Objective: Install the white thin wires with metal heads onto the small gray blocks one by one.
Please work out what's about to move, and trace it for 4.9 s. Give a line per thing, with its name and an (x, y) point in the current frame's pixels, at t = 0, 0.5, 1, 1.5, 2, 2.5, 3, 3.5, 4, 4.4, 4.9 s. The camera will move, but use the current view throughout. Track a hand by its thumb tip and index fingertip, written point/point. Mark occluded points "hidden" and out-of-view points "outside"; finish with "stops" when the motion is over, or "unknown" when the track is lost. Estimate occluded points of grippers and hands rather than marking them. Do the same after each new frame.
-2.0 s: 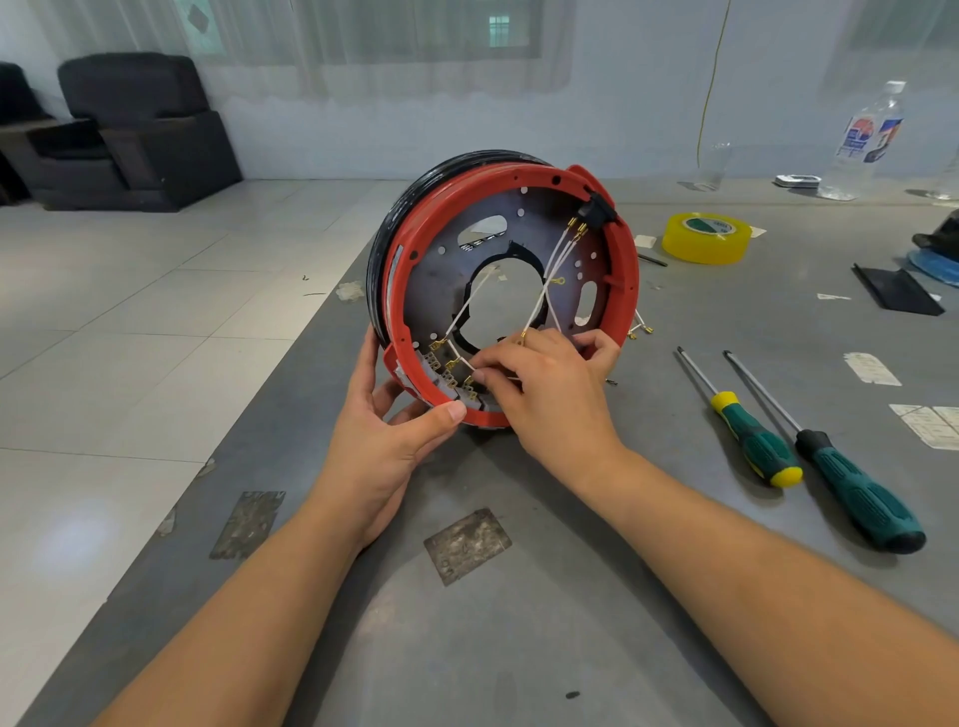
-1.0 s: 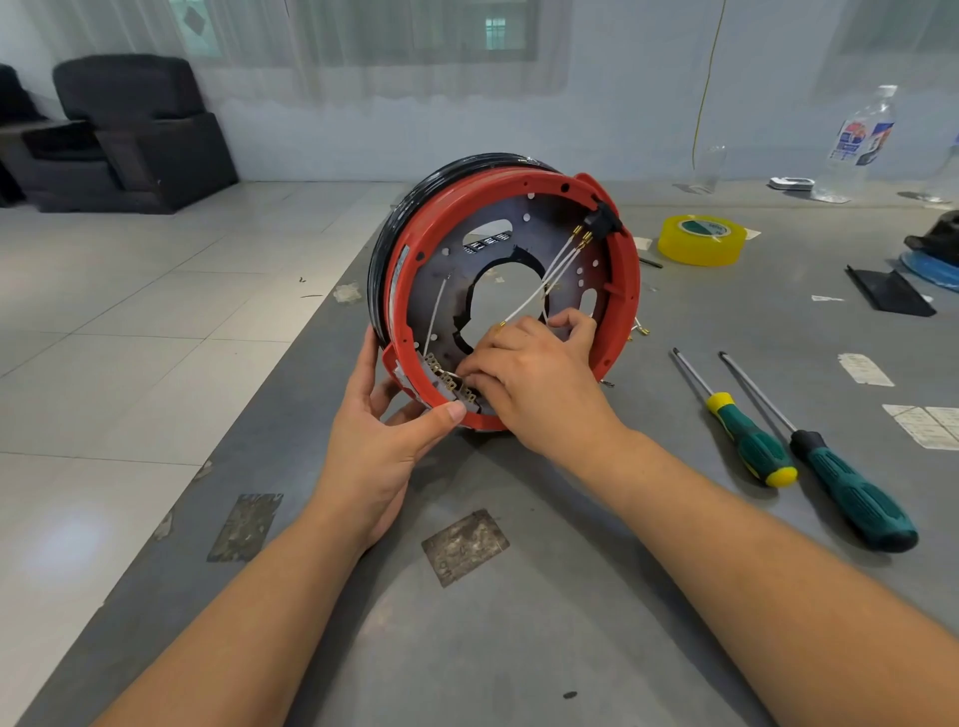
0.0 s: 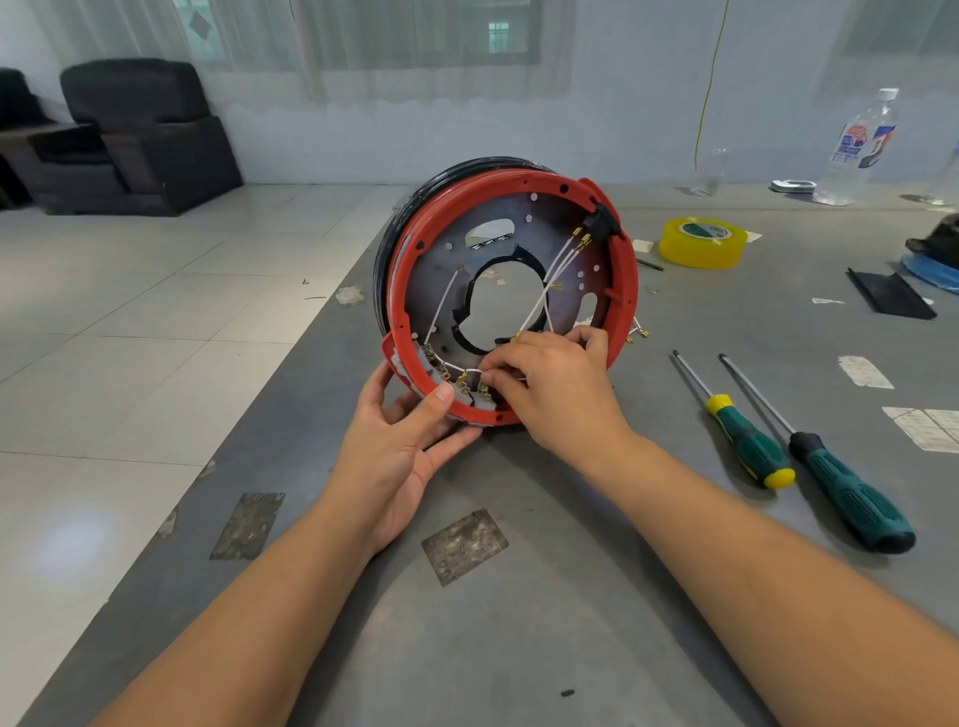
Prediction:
thin white wire with metal head: (441, 309) (438, 311) (443, 308) (435, 316) (444, 322) (457, 314) (456, 315) (482, 318) (473, 312) stops
left hand: (453, 394)/(419, 354) (453, 396)/(417, 356) (452, 394)/(416, 354) (457, 403)/(404, 348) (463, 415)/(413, 357) stops
right hand: (490, 364)/(484, 369) (487, 363)/(486, 374) (489, 366)/(487, 378) (481, 357)/(473, 360) (463, 367)/(454, 372) (472, 369)/(466, 369) (459, 367)/(449, 366) (469, 359)/(466, 362) (474, 353)/(469, 353) (470, 353)/(465, 356) (469, 354)/(465, 360)

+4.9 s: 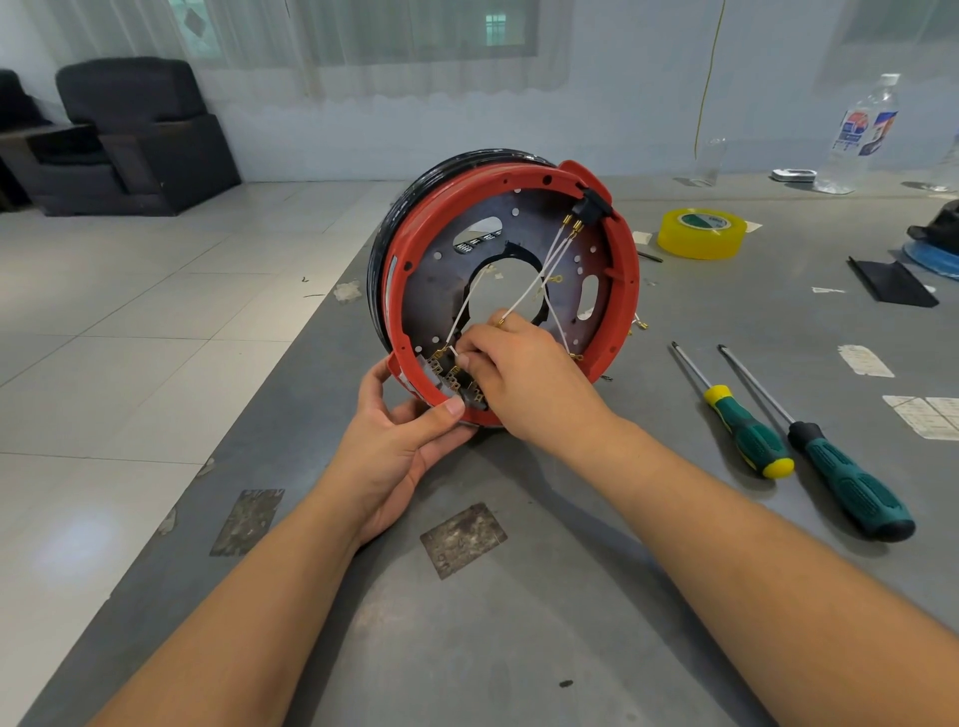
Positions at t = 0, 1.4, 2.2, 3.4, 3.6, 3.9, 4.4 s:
left hand: (461, 412)/(419, 357) (452, 399)/(418, 351) (449, 396)/(432, 353) (438, 378)/(411, 338) (441, 382)/(422, 339) (443, 382)/(403, 361) (443, 376)/(406, 367)
right hand: (466, 348)/(461, 354) (464, 357)/(464, 357) (476, 354)/(470, 353) (465, 368)/(460, 361) (464, 368)/(460, 354) (463, 351)/(458, 353) (461, 345)/(464, 364)

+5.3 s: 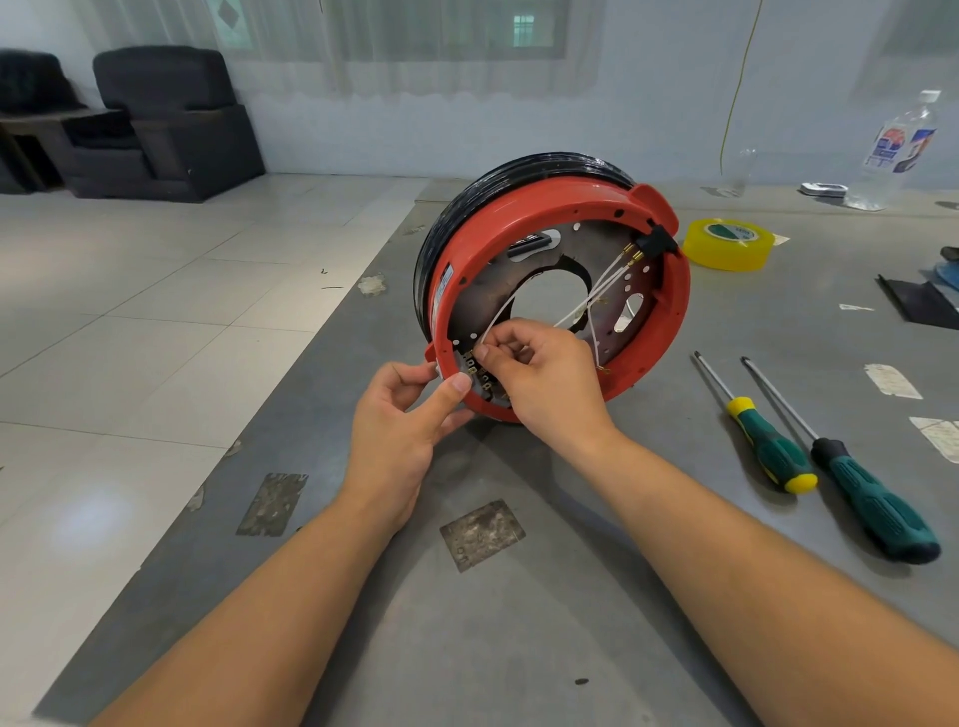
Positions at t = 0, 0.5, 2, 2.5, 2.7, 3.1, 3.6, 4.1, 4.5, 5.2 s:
red and black round housing: (551, 288) (551, 288) (516, 283) (514, 282) (515, 283) (505, 280) (502, 296) (483, 390) (473, 387) (449, 383)
thin white wire with metal head: (499, 315) (485, 314) (457, 308) (459, 307) (461, 311) (453, 310) (451, 315) hidden hidden hidden
thin white wire with metal head: (628, 377) (628, 377) (628, 377) (628, 377) (628, 377) (628, 377) (628, 377) (628, 377) (628, 377) (586, 361)
left hand: (463, 378)/(441, 378) (465, 379)/(439, 379) (450, 366)/(425, 346) (454, 368)/(427, 351) (456, 371)/(428, 353) (455, 368)/(427, 358) (457, 362)/(386, 316) (437, 373)/(453, 394) (441, 384)/(454, 398) (388, 384)/(361, 324)
right hand: (482, 344)/(482, 359) (478, 347)/(477, 355) (472, 413)/(486, 352) (484, 408)/(483, 340) (490, 413)/(476, 342) (486, 405)/(473, 344) (488, 419)/(482, 362) (498, 462)/(464, 403) (583, 299)/(578, 298) (588, 342)/(585, 347)

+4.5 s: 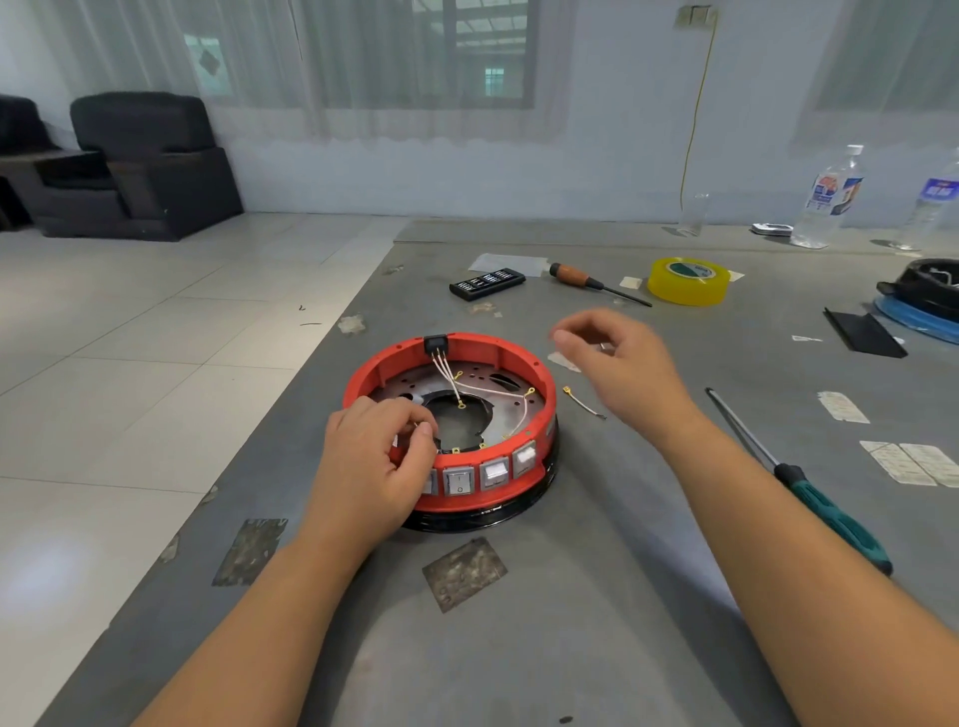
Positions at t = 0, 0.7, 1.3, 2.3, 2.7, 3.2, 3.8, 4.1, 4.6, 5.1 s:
red and black round housing: (453, 426) (428, 422) (416, 409) (430, 421) (434, 386) (435, 376) (445, 354) (452, 327) (462, 329) (463, 327)
thin white wire with metal head: hidden hidden hidden (379, 420) (383, 385) (390, 382) (394, 374) (414, 373) (422, 375) (421, 370)
thin white wire with metal head: (584, 405) (555, 396) (538, 391) (464, 385) (463, 363) (466, 356) (461, 338) (452, 344) (468, 369) (479, 359)
left hand: (420, 424)/(434, 437) (369, 425)/(342, 367) (336, 421)/(343, 388) (348, 390)/(322, 409) (373, 383)/(354, 358) (390, 388)/(316, 364) (400, 400)/(355, 362) (434, 423)/(350, 353) (439, 432)/(362, 353) (440, 427)/(366, 356)
right hand: (555, 339)/(550, 338) (562, 377)/(560, 382) (550, 388)/(551, 399) (480, 387)/(454, 380) (482, 383)/(456, 356) (468, 363)/(462, 358) (461, 375)/(444, 367) (454, 383)/(467, 352) (466, 402)/(467, 388) (467, 390)/(468, 391)

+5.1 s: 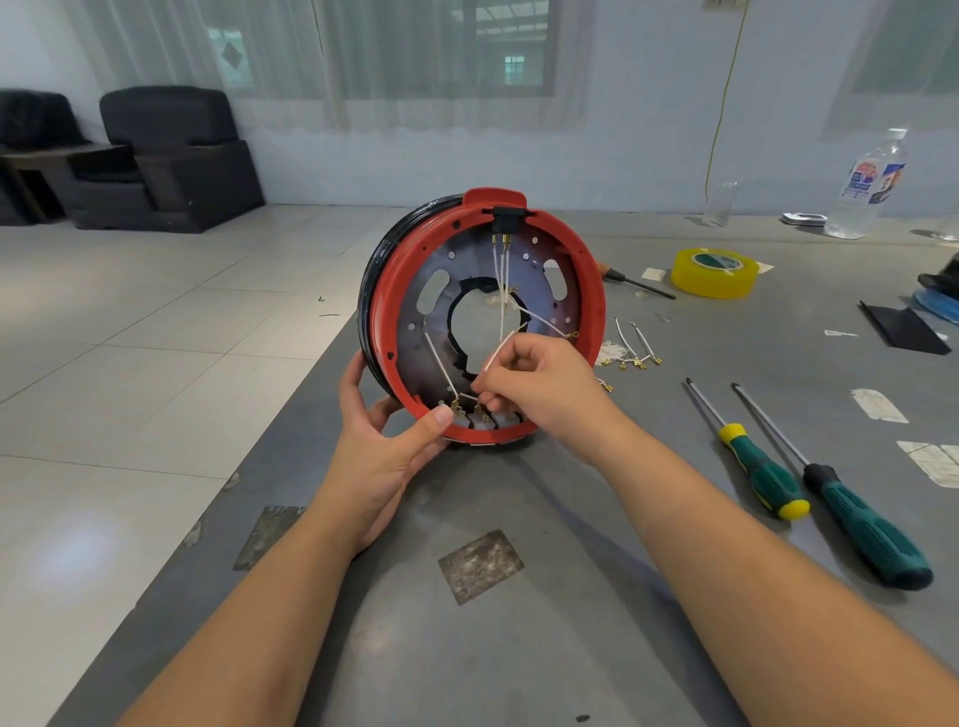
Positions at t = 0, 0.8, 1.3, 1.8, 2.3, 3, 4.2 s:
thin white wire with metal head: (498, 351) (487, 368) (484, 372) (482, 374) (484, 377) (496, 376) (484, 368)
right hand: (484, 382)/(486, 383) (471, 391)/(472, 384) (468, 390)/(471, 380) (473, 393)/(473, 380) (469, 399)/(472, 388) (478, 401)/(492, 379) (472, 397)/(474, 360)

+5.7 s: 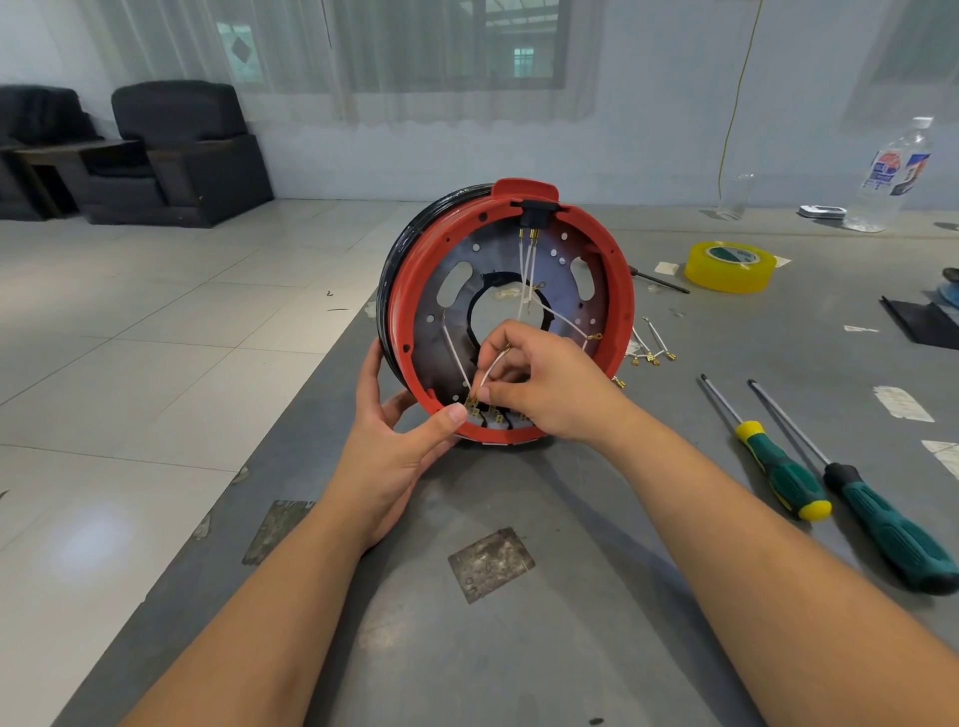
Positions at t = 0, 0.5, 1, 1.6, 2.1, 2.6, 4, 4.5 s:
red and black round housing: (505, 312) (505, 312) (495, 310) (480, 309) (475, 310) (469, 312) (444, 310) (444, 309)
thin white wire with metal head: (456, 355) (455, 356) (449, 354) (439, 354) (436, 354) (425, 348) (410, 347) (410, 344)
thin white wire with metal head: (490, 369) (486, 373) (478, 371) (470, 364) (468, 364) (457, 358) (439, 353) (440, 351)
thin white wire with metal head: (640, 339) (640, 339) (640, 339) (640, 339) (640, 339) (640, 339) (604, 350) (620, 330)
left hand: (469, 421)/(396, 336) (475, 422)/(398, 337) (465, 415)/(393, 340) (454, 405)/(380, 350) (452, 402)/(381, 354) (458, 413)/(399, 365) (442, 403)/(383, 362) (441, 405)/(385, 364)
right hand: (478, 393)/(483, 370) (478, 398)/(480, 378) (490, 391)/(468, 358) (460, 418)/(480, 397) (457, 422)/(484, 398) (452, 413)/(467, 400) (630, 382)/(618, 382) (629, 372)/(621, 349)

